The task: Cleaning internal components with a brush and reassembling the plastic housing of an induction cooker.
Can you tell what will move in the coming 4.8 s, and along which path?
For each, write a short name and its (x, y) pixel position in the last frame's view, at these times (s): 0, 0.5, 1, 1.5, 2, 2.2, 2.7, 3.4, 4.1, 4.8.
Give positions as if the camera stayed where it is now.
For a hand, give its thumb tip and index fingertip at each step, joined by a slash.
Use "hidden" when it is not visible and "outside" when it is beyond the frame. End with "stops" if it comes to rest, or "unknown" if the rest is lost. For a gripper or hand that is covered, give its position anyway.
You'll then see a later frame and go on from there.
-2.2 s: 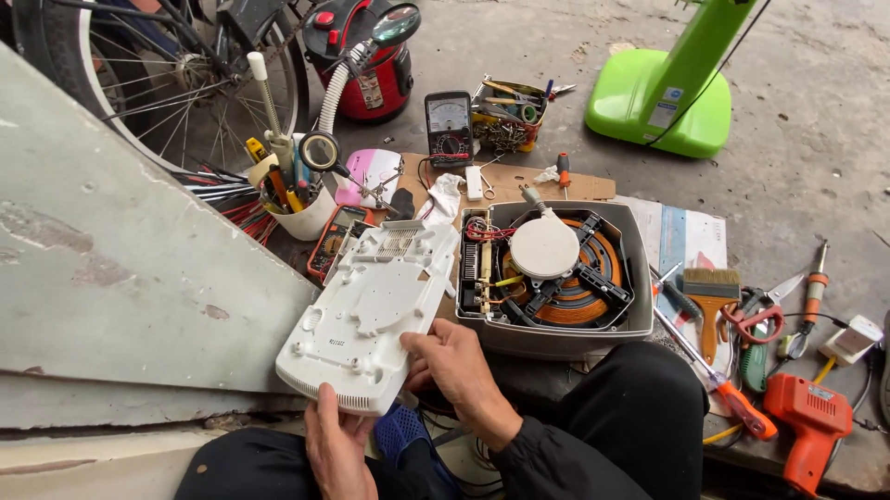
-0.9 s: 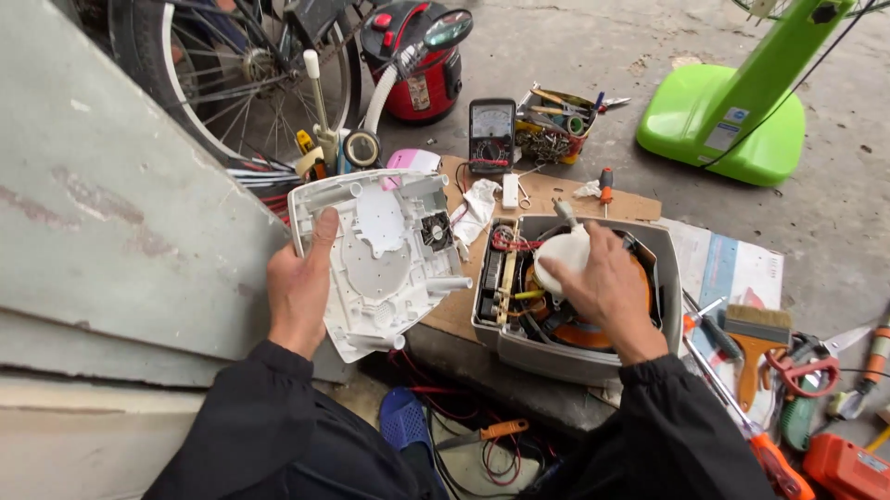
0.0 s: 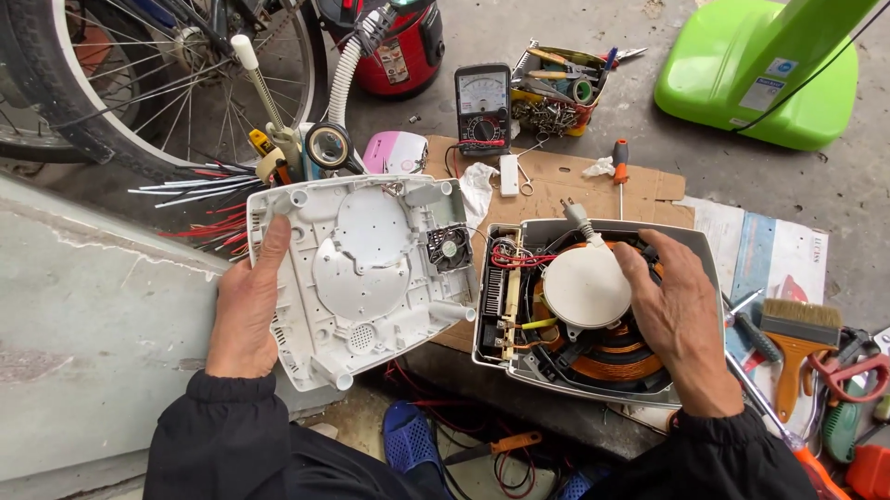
left hand: (282, 217)/(298, 248) (282, 239)/(294, 259) (285, 258)/(296, 255) (304, 254)/(293, 239) (304, 255)/(292, 236) (305, 255)/(293, 237) (306, 255)/(293, 236) (302, 255)/(292, 241) (298, 254)/(286, 241) (273, 263)/(273, 243)
right hand: (623, 247)/(642, 235) (636, 250)/(642, 246) (628, 249)/(634, 247) (628, 241)/(627, 241) (631, 238)/(625, 238) (630, 238)/(625, 239) (632, 241)/(625, 242) (633, 241)/(624, 242) (637, 247)/(628, 247) (624, 251)/(621, 251)

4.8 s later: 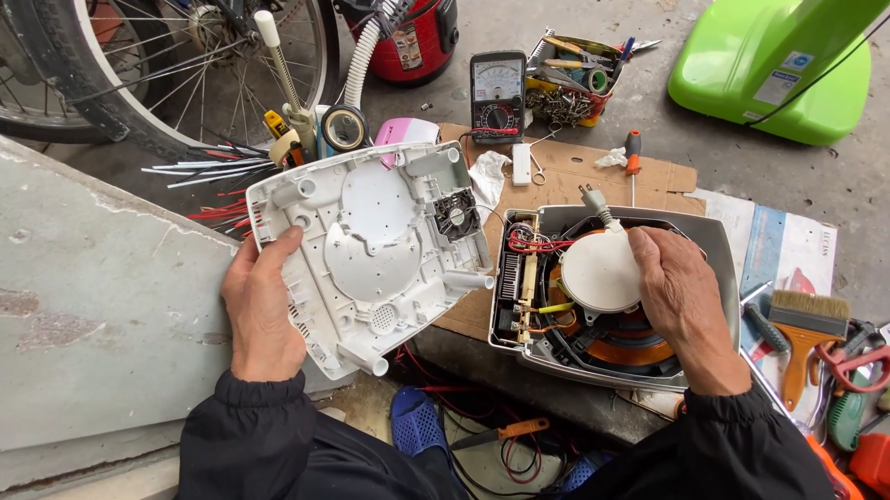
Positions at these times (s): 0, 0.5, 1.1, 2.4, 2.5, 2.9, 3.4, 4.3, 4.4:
white plastic housing cover: (371, 254) (375, 247) (378, 250) (388, 253) (386, 256) (387, 262) (395, 267) stops
round power cord reel with plug: (602, 272) (602, 271) (600, 273) (598, 281) (597, 285) (580, 289) (589, 290) stops
left hand: (290, 240)/(289, 221) (301, 230)/(289, 214) (301, 229)/(288, 214) (309, 232)/(305, 227) (307, 235)/(304, 228) (305, 240)/(303, 235) (310, 243)/(308, 237) (323, 241)/(317, 236) (327, 245)/(320, 239)
right hand: (640, 236)/(634, 236) (643, 231)/(631, 231) (642, 231)/(631, 234) (554, 298)/(619, 227) (552, 301)/(619, 233) (538, 311)/(588, 245) (567, 295)/(626, 255) (588, 293)/(645, 288) (586, 293)/(638, 288)

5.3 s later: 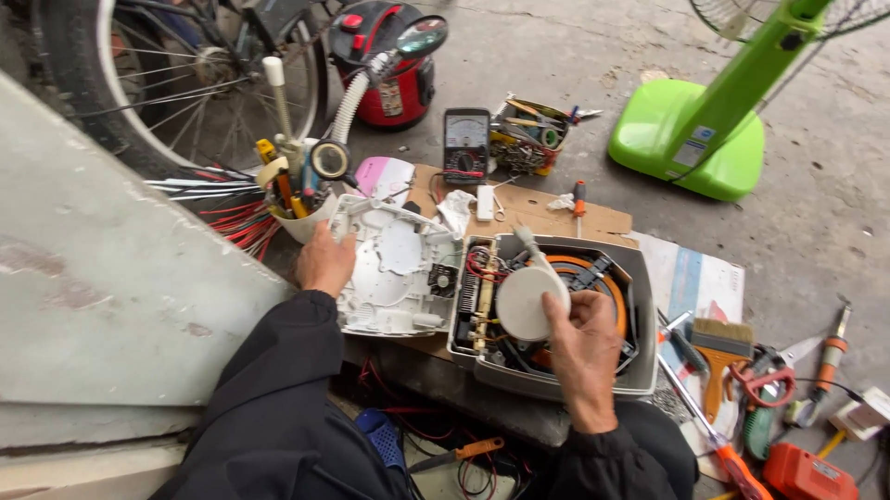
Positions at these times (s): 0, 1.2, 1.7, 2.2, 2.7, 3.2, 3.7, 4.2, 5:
round power cord reel with plug: (531, 303) (442, 318) (421, 321) stops
left hand: (351, 235)/(331, 226) (422, 312)/(428, 303) (406, 320)/(417, 309) (409, 313)/(411, 306) (414, 312)/(416, 306) stops
right hand: (546, 299)/(566, 300) (456, 399)/(458, 394) (529, 366)/(528, 355) (510, 327)/(508, 323) (516, 332)/(511, 318) (513, 333)/(505, 320) (522, 338)/(509, 322) (514, 330)/(508, 313) (488, 338)/(493, 327)

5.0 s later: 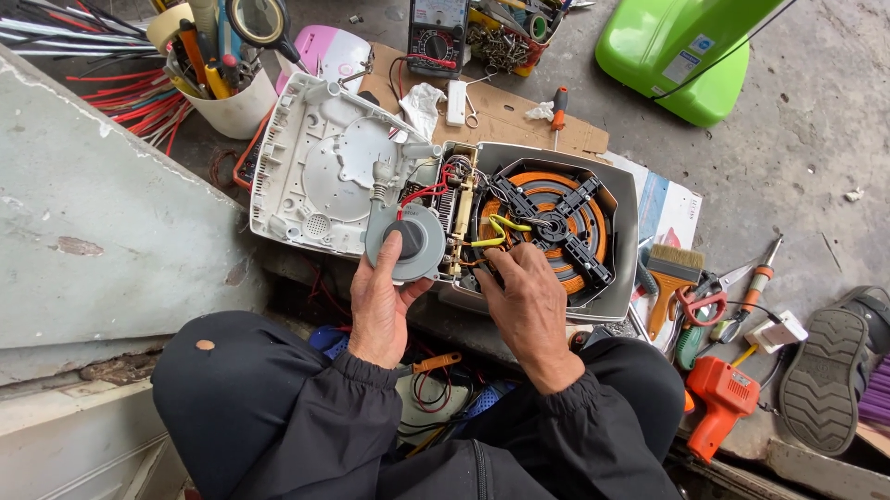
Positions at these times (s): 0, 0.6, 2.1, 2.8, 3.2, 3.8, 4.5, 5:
right hand: (480, 268)/(486, 255) (479, 263)/(481, 263) (491, 278)/(484, 271) (487, 280)/(480, 262) (498, 295)/(490, 285) (504, 281)/(499, 275) (510, 267)/(494, 266) (506, 274)/(484, 239)

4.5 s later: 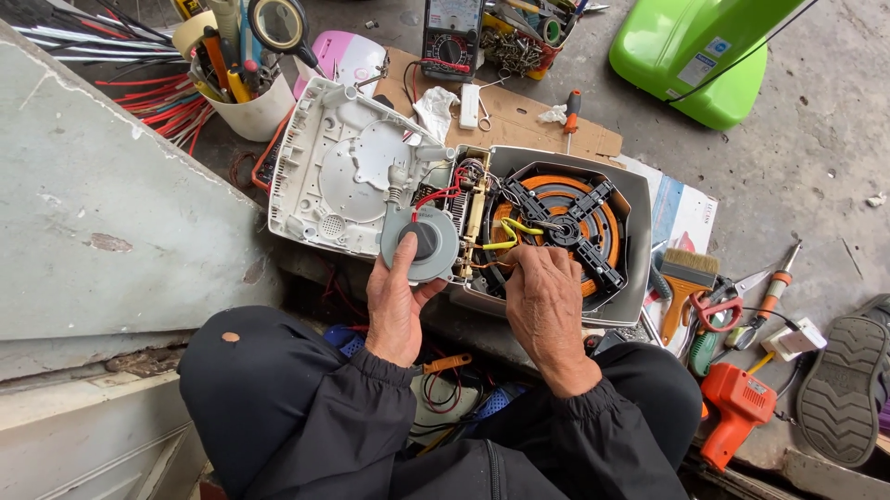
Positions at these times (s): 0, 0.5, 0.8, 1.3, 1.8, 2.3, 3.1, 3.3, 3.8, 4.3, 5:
right hand: (518, 267)/(503, 265) (515, 274)/(493, 239) (511, 273)/(491, 242) (510, 273)/(490, 241) (534, 273)/(510, 256) (524, 267)/(509, 232) (551, 261)/(547, 256) (548, 265)/(547, 258) (529, 249)/(527, 243) (520, 237)/(518, 240) (514, 216)/(522, 210)

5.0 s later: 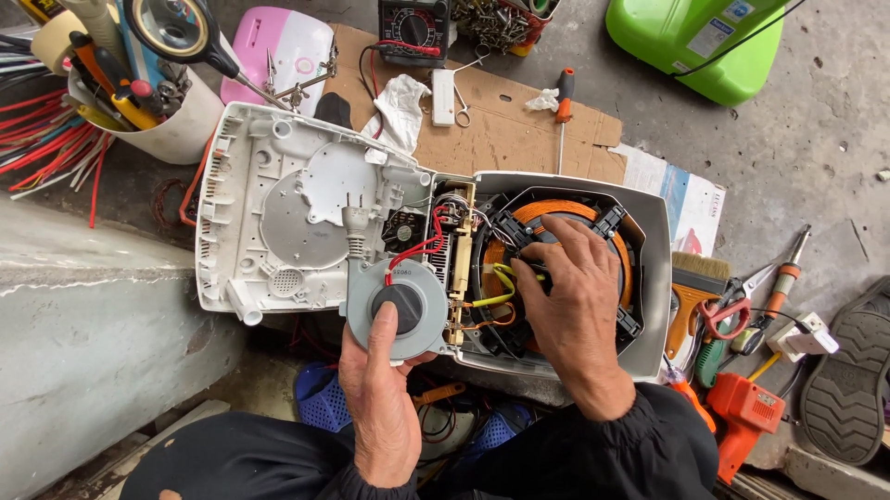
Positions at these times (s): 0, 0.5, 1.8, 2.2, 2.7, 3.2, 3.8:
round power cord reel with plug: (396, 308) (402, 309) (426, 327) (423, 335) (408, 337) (430, 254) (432, 167)
left hand: (386, 317)/(389, 287) (391, 319)/(388, 288) (416, 342)/(412, 303) (410, 349)/(408, 308) (424, 332)/(396, 301) (462, 276)/(446, 221) (438, 144)/(414, 147)
right hand: (515, 268)/(525, 262) (531, 265)/(537, 259) (684, 363)/(712, 311) (639, 341)/(639, 305) (494, 308)/(474, 289) (537, 180)/(520, 170) (494, 221)/(470, 213)

